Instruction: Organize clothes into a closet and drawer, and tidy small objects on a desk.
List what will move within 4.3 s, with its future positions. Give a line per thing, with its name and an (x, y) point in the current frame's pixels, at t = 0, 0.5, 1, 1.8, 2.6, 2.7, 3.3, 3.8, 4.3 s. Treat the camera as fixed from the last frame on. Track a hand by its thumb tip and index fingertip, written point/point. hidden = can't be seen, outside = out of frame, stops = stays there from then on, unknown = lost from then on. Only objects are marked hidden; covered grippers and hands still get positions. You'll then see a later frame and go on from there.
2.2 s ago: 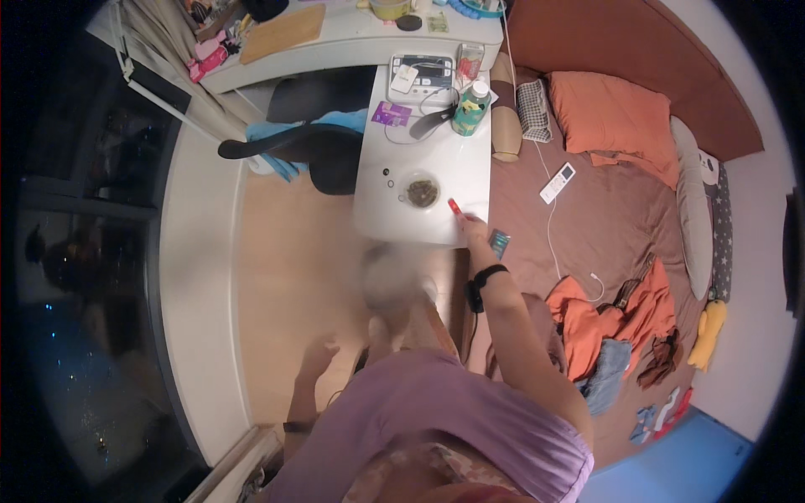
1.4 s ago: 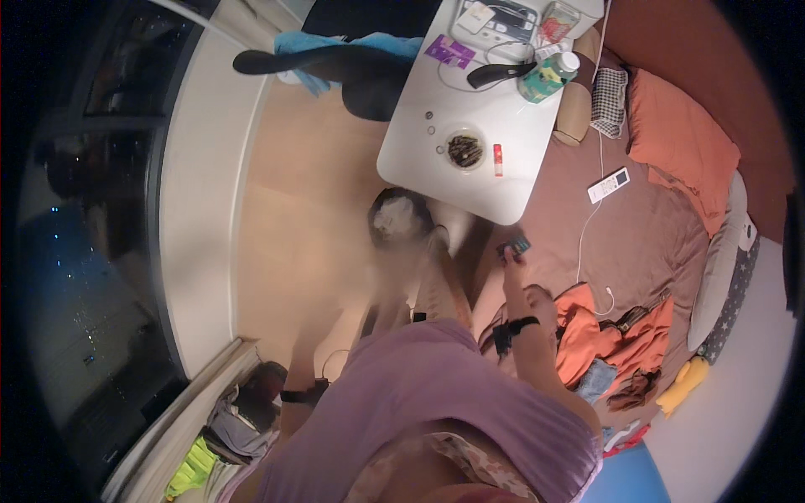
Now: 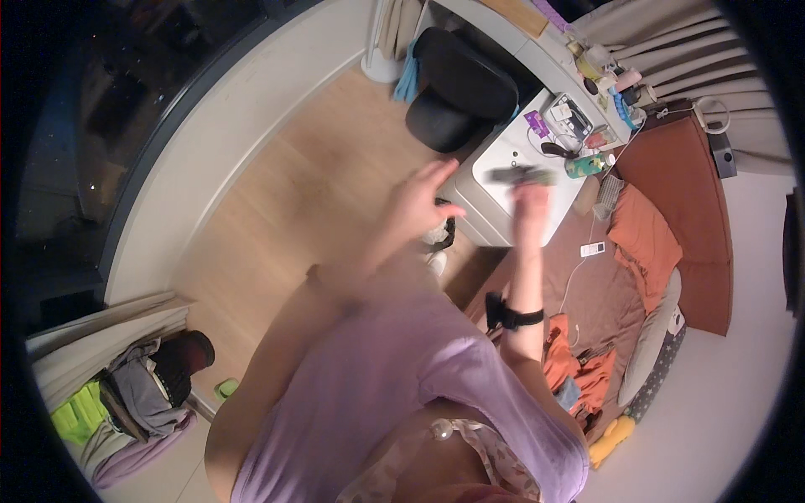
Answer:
dark teal cigarette pack: (518, 176) (476, 237) (435, 220) (434, 228) stops
green drink bottle with white cap: (586, 165) (586, 165) (586, 165) (586, 165) (586, 165) (586, 165) (585, 165) (615, 156) (619, 169)
left hand: (457, 203)/(452, 164) (306, 220)/(300, 205) (296, 290)/(289, 284) (334, 234)/(330, 224) (408, 188)/(406, 174) (409, 184)/(404, 170) (417, 203)/(408, 186) (418, 191)/(409, 177) (341, 113)/(344, 99)
right hand: (529, 179)/(520, 174) (474, 240)/(482, 242) (432, 225)/(438, 220) (417, 256)/(419, 264) (530, 221)/(524, 245) (530, 232)/(520, 233) (592, 156)/(602, 149) (634, 149)/(642, 150) (646, 166)/(655, 168)

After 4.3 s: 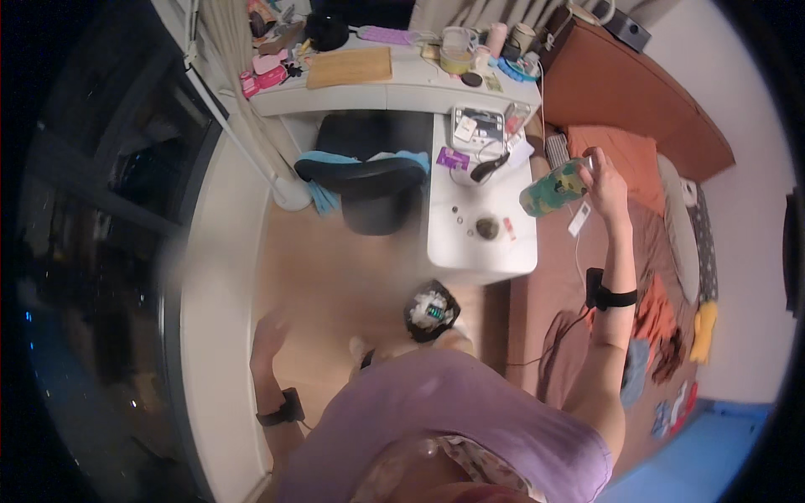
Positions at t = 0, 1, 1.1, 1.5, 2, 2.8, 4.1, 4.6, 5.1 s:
green drink bottle with white cap: (556, 189) (468, 252) (464, 239) (428, 207) (408, 177) (357, 215) (407, 290) (462, 254) (458, 234)
left hand: (289, 318)/(282, 302) (300, 107)/(286, 110) (314, 96)/(296, 94) (337, 89)/(316, 75) (349, 91)/(329, 72) (339, 242)/(388, 216) (378, 295)/(436, 306) (442, 273)/(475, 253) (450, 253)/(468, 221)
right hand: (581, 162)/(590, 152) (496, 254)/(508, 244) (489, 241)/(503, 230) (446, 200)/(463, 192) (420, 174)/(438, 166) (348, 219)/(368, 211) (409, 313)/(439, 302) (451, 267)/(487, 263) (413, 393)/(426, 402)

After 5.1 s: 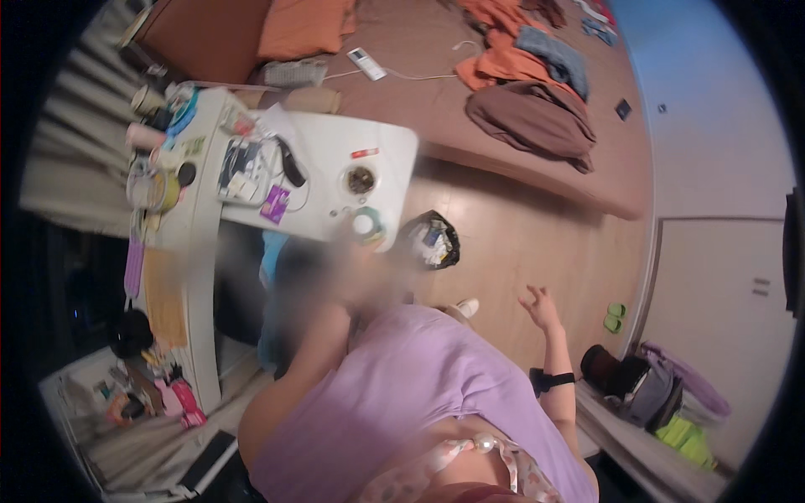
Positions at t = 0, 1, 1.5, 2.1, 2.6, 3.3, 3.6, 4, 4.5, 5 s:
blue cloth with orange stripe: (597, 29) (597, 29) (597, 29) (597, 29) (597, 29) (588, 35) (601, 42) (692, 114) (730, 204) (743, 261)
left hand: (384, 235)/(352, 210) (634, 234)/(625, 215) (676, 191)/(668, 178) (681, 152)/(671, 146) (670, 105)/(661, 105) (678, 113)/(676, 123) (680, 114)/(679, 123) (698, 121)/(687, 123) (743, 212)/(740, 215) (752, 267)/(747, 269)
right hand: (520, 297)/(529, 283) (653, 289)/(653, 285) (671, 293)/(668, 293) (700, 181)/(700, 180) (654, 72)/(648, 63) (591, 37)/(584, 33) (602, 44)/(594, 41) (688, 103)/(685, 110) (716, 178)/(711, 181) (745, 257)/(741, 258)

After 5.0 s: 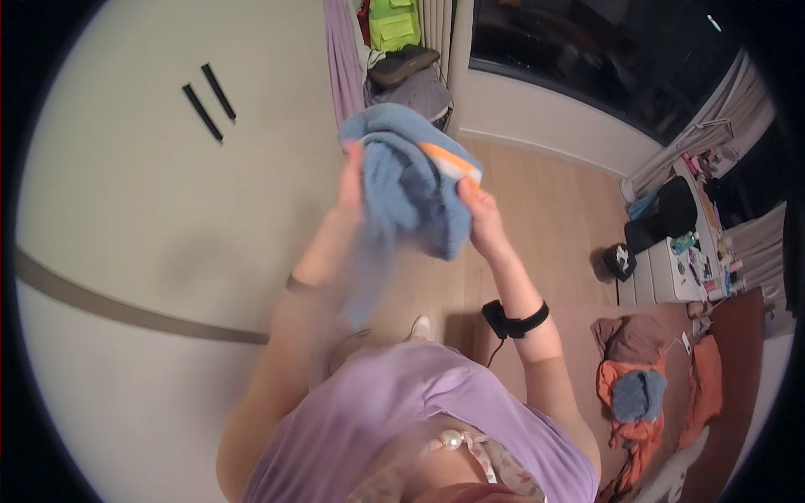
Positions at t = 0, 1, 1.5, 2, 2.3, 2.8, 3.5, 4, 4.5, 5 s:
blue cloth with orange stripe: (409, 182) (457, 70) (472, 47) (393, 71) (401, 68) (405, 75) hidden hidden hidden hidden
left hand: (377, 145)/(415, 151) (415, 55)/(413, 58) (444, 53)/(437, 52) (383, 90)/(378, 96) (382, 68)/(371, 62) (384, 58)/(377, 62) (533, 223)/(548, 227) (552, 404)/(563, 407) outside (507, 468)/(501, 459)
right hand: (462, 181)/(443, 187) (513, 47)/(513, 57) (486, 4)/(482, 10) (360, 38)/(357, 38) (409, 35)/(410, 35) (502, 139)/(504, 145) (433, 312)/(429, 325) (433, 427)/(429, 434) outside outside

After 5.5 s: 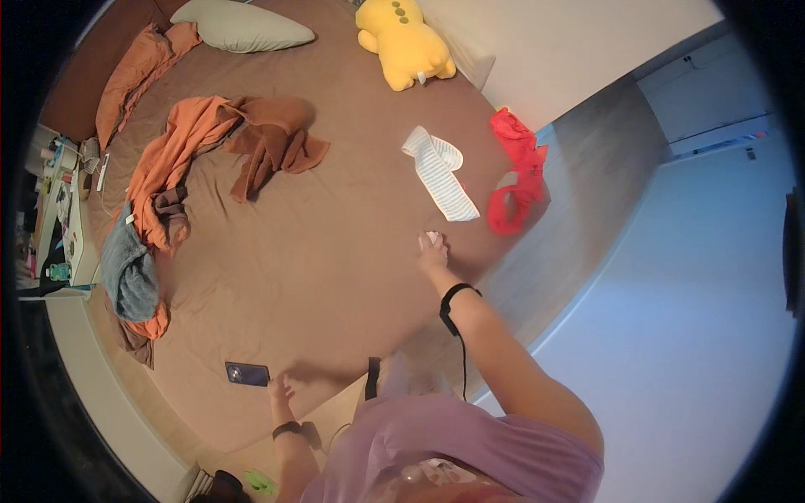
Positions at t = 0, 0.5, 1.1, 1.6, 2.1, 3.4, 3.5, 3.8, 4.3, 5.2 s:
small pale pink packet: (434, 239) (459, 310) (611, 312) (674, 245) (710, 203) (695, 81) (694, 78) (682, 62) (661, 33) outside
left hand: (282, 368)/(278, 371) (350, 310)/(348, 305) (609, 310)/(599, 298) (665, 249)/(662, 241) (704, 207)/(698, 206) (693, 84)/(691, 82) (692, 80)/(689, 78) (680, 64)/(676, 62) (659, 38)/(654, 36) outside
right hand: (414, 257)/(426, 230) (462, 304)/(463, 286) (611, 303)/(599, 298) (671, 241)/(666, 241) (709, 197)/(706, 199) (701, 109)/(699, 108) (701, 104)/(699, 103) (689, 61)/(684, 59) (661, 32)/(658, 33) outside

